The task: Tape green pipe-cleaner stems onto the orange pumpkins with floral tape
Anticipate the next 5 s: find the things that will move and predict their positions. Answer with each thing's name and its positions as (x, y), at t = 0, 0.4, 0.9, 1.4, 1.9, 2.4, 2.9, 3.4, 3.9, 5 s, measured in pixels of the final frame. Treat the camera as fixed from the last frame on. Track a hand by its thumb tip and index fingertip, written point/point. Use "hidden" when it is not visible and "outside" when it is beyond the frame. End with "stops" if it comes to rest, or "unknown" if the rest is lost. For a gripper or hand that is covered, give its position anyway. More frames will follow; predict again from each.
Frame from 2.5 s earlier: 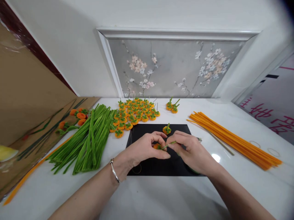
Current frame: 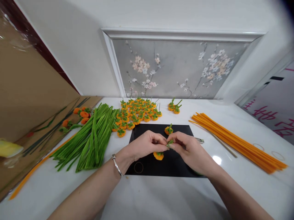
orange pipe-cleaner pumpkin with green stem: (158, 155) (157, 155) (158, 155) (157, 149) (156, 142) (158, 158) (158, 157) (161, 161) (156, 160) (155, 155)
left hand: (170, 150)/(171, 150) (168, 147)/(171, 145) (165, 144)/(165, 150) (163, 143)/(167, 149) (165, 144)/(164, 148) (170, 146)/(169, 158) (170, 152)/(167, 151) (171, 151)/(172, 145) (170, 155)/(170, 144) (168, 148)/(167, 136)
right hand: (172, 143)/(169, 146) (173, 145)/(171, 149) (171, 145)/(172, 150) (172, 146)/(172, 152) (171, 145)/(172, 151) (174, 146)/(171, 153) (173, 144)/(170, 149) (174, 143)/(171, 151) (173, 147)/(173, 154) (168, 139)/(166, 145)

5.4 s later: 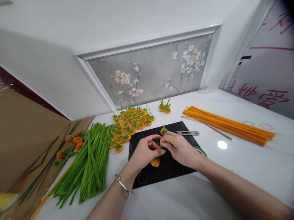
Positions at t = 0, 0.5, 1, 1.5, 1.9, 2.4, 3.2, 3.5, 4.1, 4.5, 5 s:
orange pipe-cleaner pumpkin with green stem: (155, 162) (158, 162) (158, 162) (155, 162) (162, 165) (162, 169) (154, 167) (151, 165) (150, 165) (151, 166) (150, 161)
small metal thread snips: (187, 133) (187, 133) (187, 133) (187, 133) (187, 133) (180, 138) (161, 150) (162, 163) (162, 162) (163, 159) (185, 133)
left hand: (166, 152)/(163, 138) (166, 148)/(166, 147) (166, 149)/(164, 147) (167, 148)/(164, 148) (168, 149)/(169, 152) (167, 149)/(166, 146) (160, 148)/(160, 146) (157, 147)/(159, 147) (157, 147)/(161, 150) (158, 148)/(164, 148) (159, 144)/(161, 139)
right hand: (166, 142)/(163, 149) (167, 138)/(160, 135) (166, 142)/(161, 139) (167, 143)/(166, 148) (168, 143)/(168, 148) (173, 134)/(169, 136) (159, 152)/(167, 160) (157, 150)/(157, 162) (158, 147)/(158, 158) (159, 146)/(160, 157) (186, 133)/(189, 134)

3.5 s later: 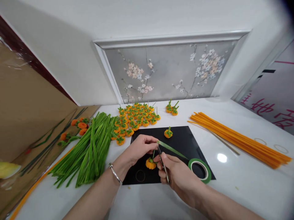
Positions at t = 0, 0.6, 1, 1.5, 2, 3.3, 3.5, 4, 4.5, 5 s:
small metal thread snips: (164, 164) (164, 162) (167, 160) (190, 138) hidden (189, 144) stops
left hand: (160, 146)/(162, 147) (159, 146)/(163, 150) (161, 148)/(166, 149) (162, 143)/(164, 139) (165, 145)/(170, 142) (165, 151)/(168, 156) (166, 151)/(165, 156) (169, 156)/(168, 157) (165, 151)/(168, 155) (167, 152)/(168, 161)
right hand: (160, 149)/(157, 161) (161, 146)/(159, 158) (163, 145)/(161, 157) (190, 137)/(193, 139) (174, 137)/(173, 134) (169, 148)/(174, 159) (169, 149)/(174, 159) (171, 149)/(171, 158) (171, 149)/(170, 154) (172, 148)/(169, 154)

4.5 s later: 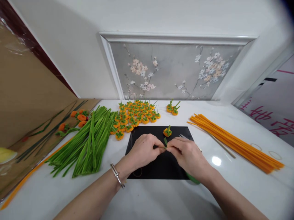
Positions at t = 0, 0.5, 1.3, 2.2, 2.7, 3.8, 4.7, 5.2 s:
orange pipe-cleaner pumpkin with green stem: hidden hidden hidden hidden hidden (156, 137) (124, 138) (123, 133)
left hand: (164, 149)/(167, 153) (166, 149)/(166, 158) (164, 145)/(161, 146) (161, 141)/(163, 146) (160, 140)/(164, 147) (161, 141)/(163, 143) (121, 135)/(122, 137) (117, 133)/(115, 124)
right hand: (170, 146)/(168, 151) (171, 146)/(167, 151) (174, 140)/(168, 138) (168, 145)/(165, 146) (173, 142)/(167, 137) (170, 140)/(176, 155) (175, 135)/(180, 153) (192, 128)/(185, 126)

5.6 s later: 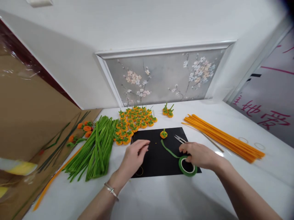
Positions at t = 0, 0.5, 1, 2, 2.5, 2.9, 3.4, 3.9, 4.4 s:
orange pipe-cleaner pumpkin with green stem: (164, 134) (164, 134) (164, 133) (159, 133) (159, 133) (160, 132) (160, 134) (162, 135) (168, 144)
roll of green floral tape: (188, 166) (195, 161) (194, 162) (194, 162) (194, 162) (194, 162) (194, 162) (192, 165) (191, 162)
left hand: (146, 146)/(151, 142) (160, 135)/(162, 132) (164, 133)/(165, 132) (155, 130)/(157, 133) unknown
right hand: (192, 157)/(181, 154) (197, 155)/(187, 153) (174, 134)/(169, 133) (195, 129)/(194, 124) (188, 128)/(183, 122) (199, 131)/(191, 124) (179, 138)/(174, 136) (170, 139)/(170, 143) (173, 138)/(173, 142)

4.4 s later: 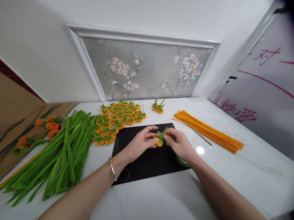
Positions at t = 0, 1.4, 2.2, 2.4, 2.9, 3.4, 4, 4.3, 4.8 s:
orange pipe-cleaner pumpkin with green stem: (159, 142) (159, 145) (158, 144) (159, 145) (158, 141) (159, 142) (158, 147) stops
roll of green floral tape: (183, 160) (185, 162) (184, 163) (184, 164) (185, 165) stops
left hand: (159, 140)/(159, 130) (160, 140)/(161, 141) (158, 141)/(160, 144) (158, 142)/(161, 144) (158, 136)/(160, 133) (162, 145)/(163, 139) (159, 141)/(161, 142) stops
right hand: (165, 135)/(164, 139) (163, 141)/(162, 145) (162, 142)/(161, 146) (162, 142)/(161, 146) (164, 139)/(162, 142) (165, 140)/(165, 143) (164, 143)/(160, 145) (162, 144)/(160, 145) (161, 143)/(158, 147)

